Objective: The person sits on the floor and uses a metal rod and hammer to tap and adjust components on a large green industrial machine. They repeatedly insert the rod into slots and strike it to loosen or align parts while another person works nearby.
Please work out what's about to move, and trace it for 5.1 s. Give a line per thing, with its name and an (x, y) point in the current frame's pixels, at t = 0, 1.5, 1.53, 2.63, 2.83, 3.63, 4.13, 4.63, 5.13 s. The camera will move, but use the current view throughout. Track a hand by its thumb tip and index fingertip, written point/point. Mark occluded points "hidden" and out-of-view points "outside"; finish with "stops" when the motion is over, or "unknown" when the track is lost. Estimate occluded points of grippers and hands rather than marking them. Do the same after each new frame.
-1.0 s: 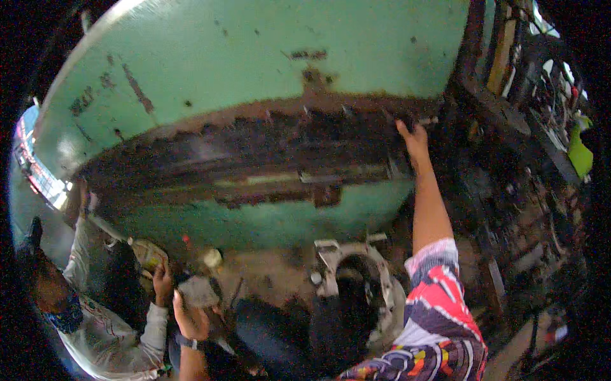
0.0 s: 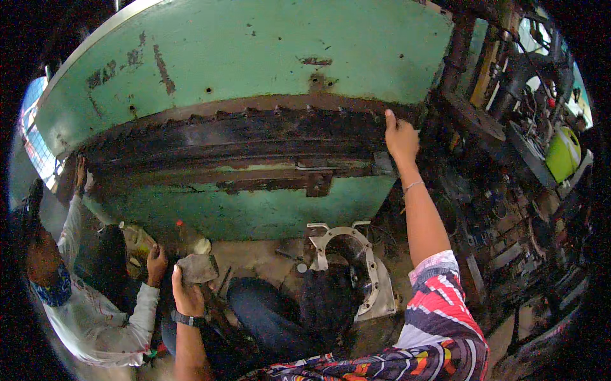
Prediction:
heavy grey-headed hammer: (198, 269) (214, 269) (217, 268) (215, 265) (213, 268) (210, 267) (202, 276) (173, 311) (169, 304)
L-shaped metal rod: (314, 169) (371, 167) (374, 166) (408, 140) (414, 135) (307, 162) (323, 162) stops
left hand: (172, 267)/(187, 258) (192, 264)/(211, 259) (194, 263)/(214, 258) (195, 261)/(211, 256) (191, 263)/(206, 256) (190, 263)/(207, 257) (177, 275)/(196, 270) (147, 311)/(167, 299) (144, 298)/(163, 290)
right hand: (382, 112)/(390, 127) (389, 123)/(384, 132) (390, 122)/(385, 131) (381, 119)/(386, 127) (379, 124)/(389, 125) (303, 167)/(309, 157) (383, 129)/(391, 126) (395, 124)/(397, 120) (431, 130)/(440, 127)

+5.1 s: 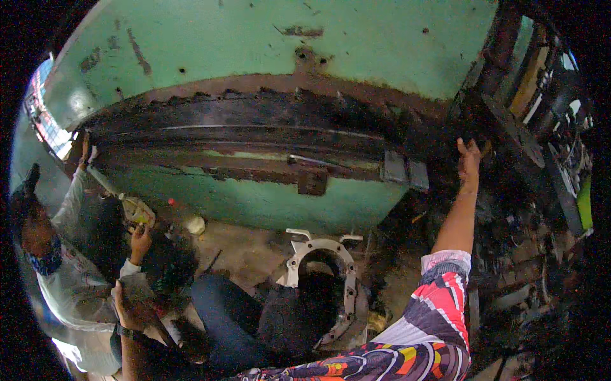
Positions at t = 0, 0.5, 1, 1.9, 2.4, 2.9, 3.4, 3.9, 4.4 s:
heavy grey-headed hammer: (137, 289) (137, 294) (147, 275) (149, 250) (146, 254) (158, 255) (157, 233) (186, 235) (174, 235)
dark square metal plate: hidden (472, 188) (414, 281) (240, 204) (251, 227) (247, 229) (225, 233) stops
left hand: (115, 280)/(134, 274) (116, 278)/(133, 273) (123, 270)/(141, 257) (142, 254)/(144, 238) (135, 260)/(143, 247) (147, 257)/(154, 245) (152, 243)/(151, 219) (180, 235)/(178, 221) (169, 234)/(170, 221)
right hand: (457, 138)/(469, 137) (486, 185)/(500, 173) (426, 277)/(435, 266) (244, 191)/(245, 178) (255, 220)/(257, 211) (250, 221)/(251, 217) (243, 133)/(246, 147) (270, 96)/(283, 91) (321, 109)/(346, 105)

